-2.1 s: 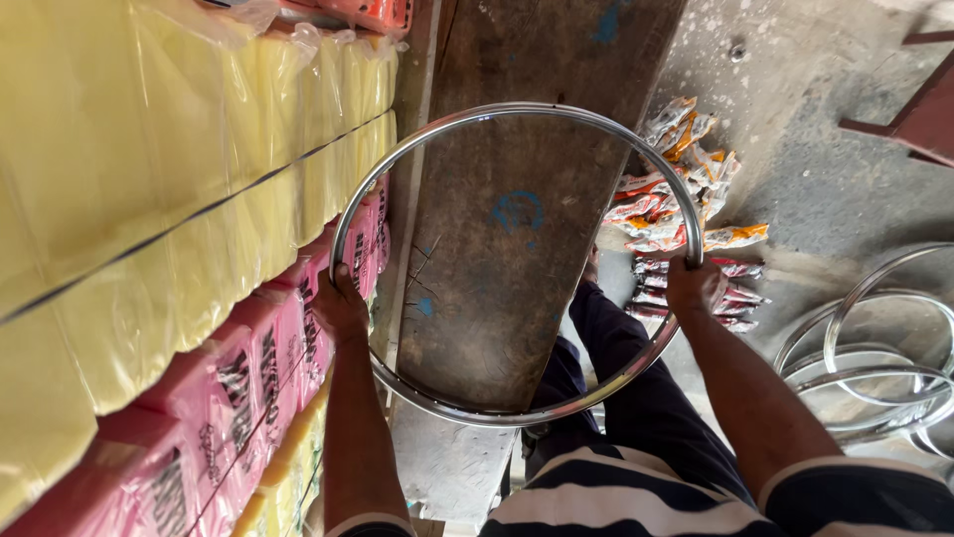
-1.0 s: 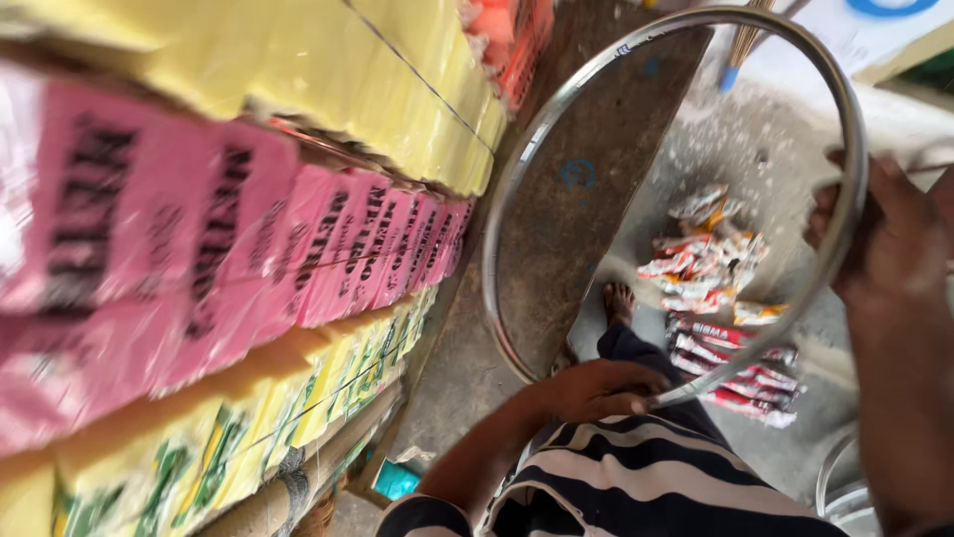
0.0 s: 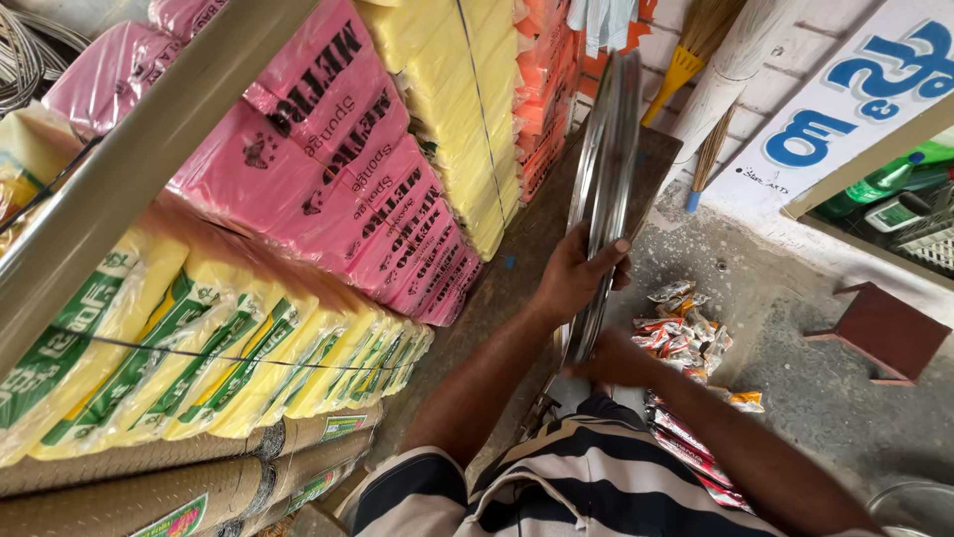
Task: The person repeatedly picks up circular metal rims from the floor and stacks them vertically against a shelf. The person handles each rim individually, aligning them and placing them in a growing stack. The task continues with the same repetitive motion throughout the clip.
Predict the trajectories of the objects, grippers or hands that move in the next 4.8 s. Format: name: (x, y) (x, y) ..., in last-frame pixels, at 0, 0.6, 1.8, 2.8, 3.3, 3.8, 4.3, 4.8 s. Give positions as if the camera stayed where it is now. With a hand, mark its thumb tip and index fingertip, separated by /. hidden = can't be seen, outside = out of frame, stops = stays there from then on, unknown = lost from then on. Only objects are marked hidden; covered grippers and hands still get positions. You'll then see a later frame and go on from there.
chrome bicycle wheel rim: (604, 212) (603, 206) (611, 204) (624, 197) (631, 203) (573, 278) (561, 265) (561, 271)
left hand: (621, 243)/(615, 241) (626, 246)/(618, 232) (621, 247)/(625, 244) (617, 311)/(613, 314) (579, 296)/(576, 283) (479, 236)/(451, 221) (472, 201)/(464, 205) (469, 210)/(457, 220)
right hand: (567, 370)/(575, 354) (564, 374)/(569, 361) (568, 363)/(579, 366) (676, 250)/(668, 233) (674, 222)/(711, 182) (690, 325)/(681, 325) (667, 308)/(677, 322) (667, 312)/(670, 327)

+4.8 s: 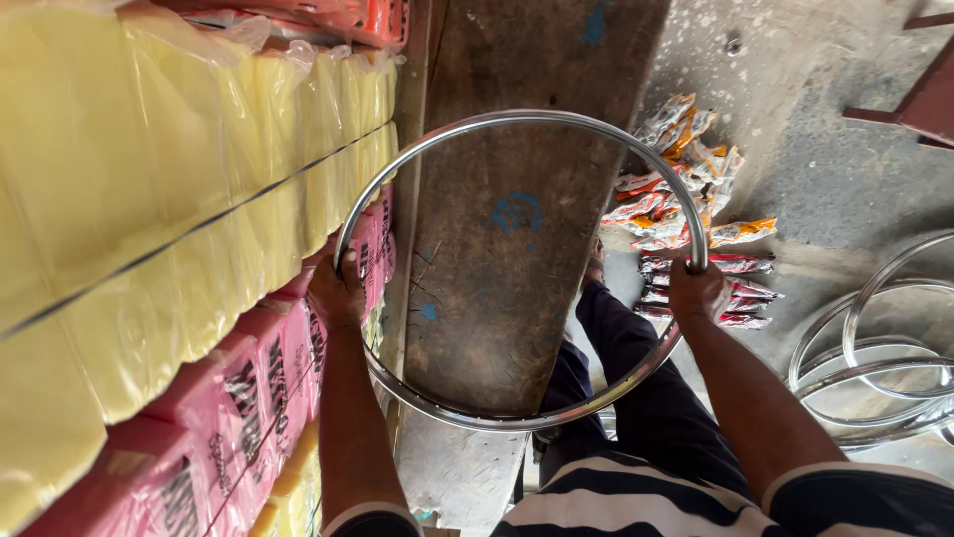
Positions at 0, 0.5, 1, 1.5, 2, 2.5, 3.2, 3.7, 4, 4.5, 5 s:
chrome bicycle wheel rim: (520, 270) (521, 271) (517, 270) (529, 280) (600, 273) outside outside outside (649, 483) (643, 485) (671, 496)
left hand: (351, 250)/(343, 261) (353, 244)/(342, 245) (348, 255)/(342, 269) (359, 260)/(353, 263) (553, 401)/(546, 364) outside outside outside outside outside outside
right hand: (678, 257)/(683, 272) (669, 269)/(684, 287) (675, 283)/(675, 293) (672, 277)/(678, 291) (805, 285)/(798, 292) (678, 523)/(659, 468) outside/(645, 510) outside/(657, 496) (618, 510)/(623, 477) (619, 523)/(624, 483) (628, 533)/(626, 488)

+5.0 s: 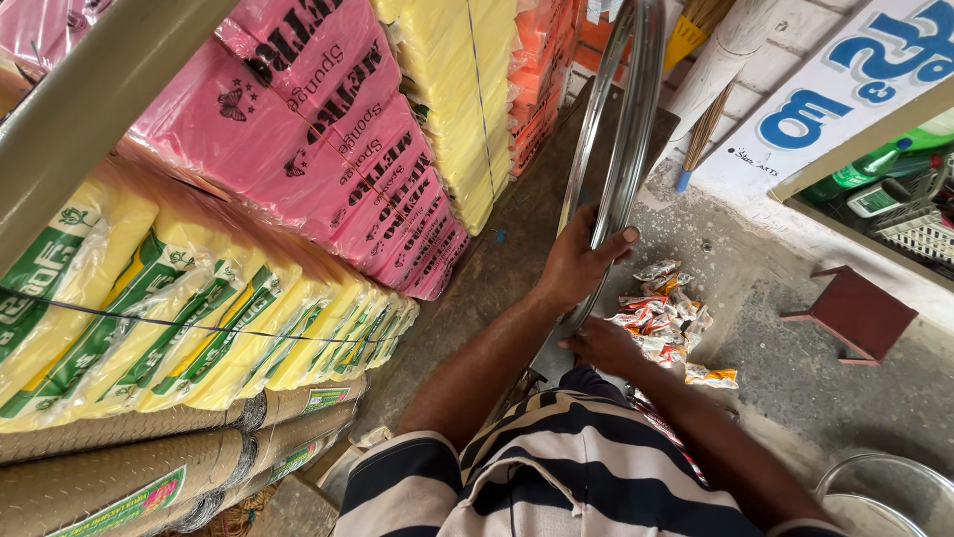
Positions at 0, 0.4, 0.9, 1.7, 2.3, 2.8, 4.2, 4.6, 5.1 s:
chrome bicycle wheel rim: (613, 161) (605, 166) (599, 164) (603, 171) (624, 151) (613, 251) (572, 239) stops
left hand: (631, 234)/(619, 215) (622, 232)/(610, 211) (618, 231)/(610, 214) (594, 249)/(593, 235) (584, 227)/(594, 223) (478, 213)/(464, 197) (468, 179)/(458, 192) (464, 178)/(453, 191) (459, 185)/(448, 196)
right hand: (560, 343)/(566, 330) (577, 318)/(578, 322) (556, 337)/(563, 334) (584, 321)/(592, 312) (628, 148)/(669, 99) (731, 317)/(721, 315) (671, 293)/(674, 304) (671, 287)/(675, 299) (668, 287)/(670, 296)

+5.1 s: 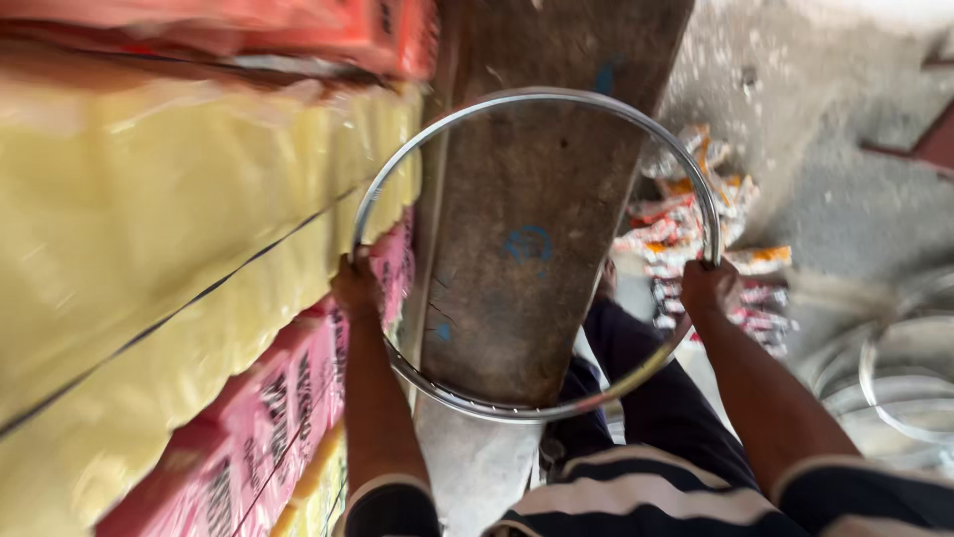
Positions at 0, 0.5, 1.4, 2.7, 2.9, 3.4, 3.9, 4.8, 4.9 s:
chrome bicycle wheel rim: (537, 255) (595, 260) (576, 533) outside outside outside outside outside outside
left hand: (362, 248)/(359, 260) (487, 309)/(475, 300) outside outside outside outside outside outside outside
right hand: (694, 264)/(699, 269) (765, 274)/(778, 286) outside/(585, 531) outside outside outside outside outside outside

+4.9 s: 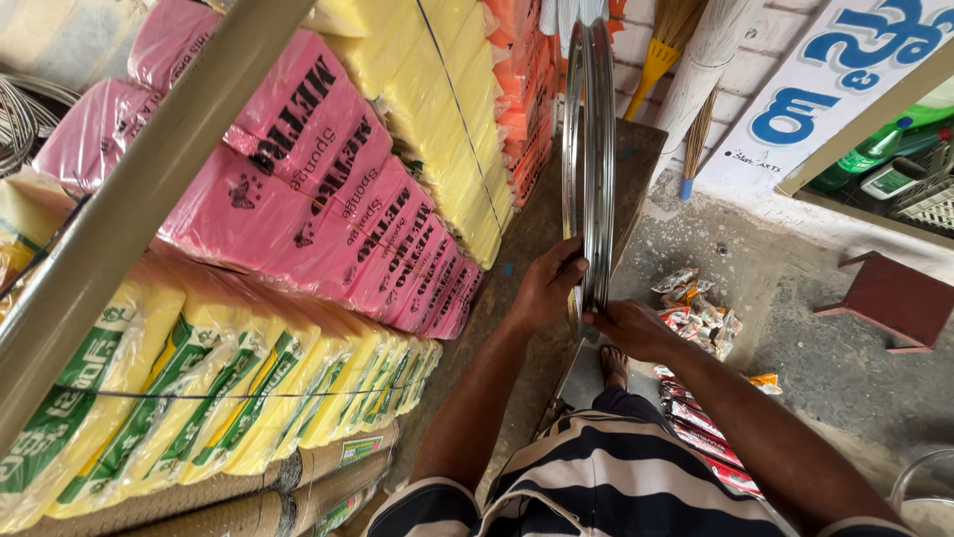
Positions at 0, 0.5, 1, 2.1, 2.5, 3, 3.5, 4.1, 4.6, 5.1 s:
chrome bicycle wheel rim: (589, 176) (607, 174) (639, 217) (565, 267) (563, 270) (580, 263) (625, 171) (605, 207) (610, 196) (615, 192)
left hand: (583, 264)/(585, 243) (607, 279)/(608, 255) (521, 266)/(514, 253) (457, 231)/(449, 248) (458, 234)/(453, 247) (486, 240)/(468, 226) (624, 313)/(618, 286) (630, 234)/(625, 237) (645, 241)/(633, 237) (645, 246)/(631, 231)
right hand: (584, 316)/(598, 323) (655, 162)/(667, 135) (736, 244)/(751, 219) (676, 301)/(677, 313) (671, 311)/(674, 322) (673, 285)/(683, 300) (716, 130)/(696, 136) (587, 360)/(584, 363) (586, 366)/(602, 363) (584, 359)/(598, 363)

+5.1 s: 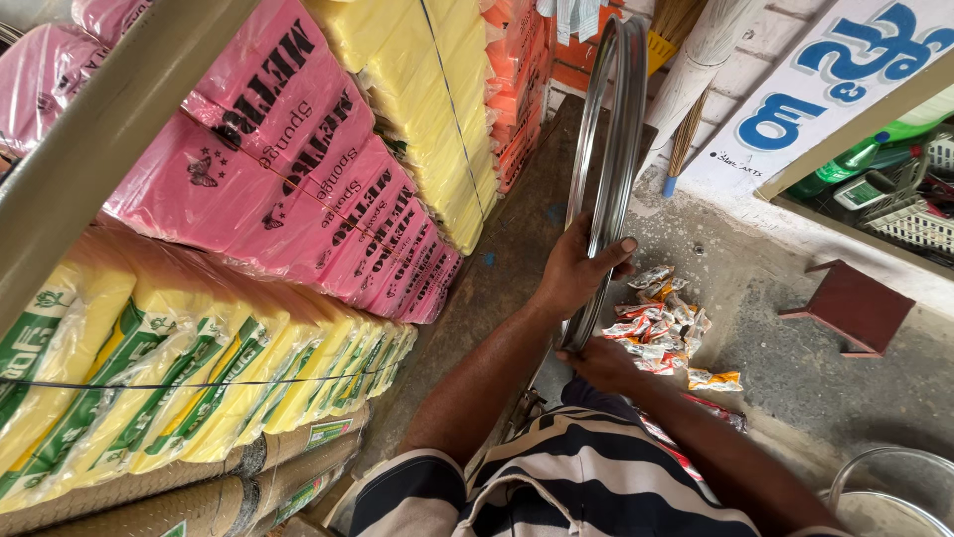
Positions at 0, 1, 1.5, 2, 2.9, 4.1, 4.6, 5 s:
chrome bicycle wheel rim: (604, 186) (599, 177) (601, 180) (609, 181) (595, 182) (606, 183) (618, 183) (625, 239)
left hand: (630, 242)/(617, 227) (629, 244)/(617, 222) (630, 243)/(614, 226) (632, 247)/(617, 230) (630, 250)/(616, 226) (586, 325)/(587, 302) (589, 334)/(593, 315) (498, 277)/(493, 267)
right hand: (560, 354)/(573, 360) (560, 351)/(571, 351) (564, 355)/(576, 350) (572, 362)/(581, 343) (582, 339)/(604, 348) (607, 265)/(619, 287) (604, 158)/(675, 97) (725, 259)/(749, 227)

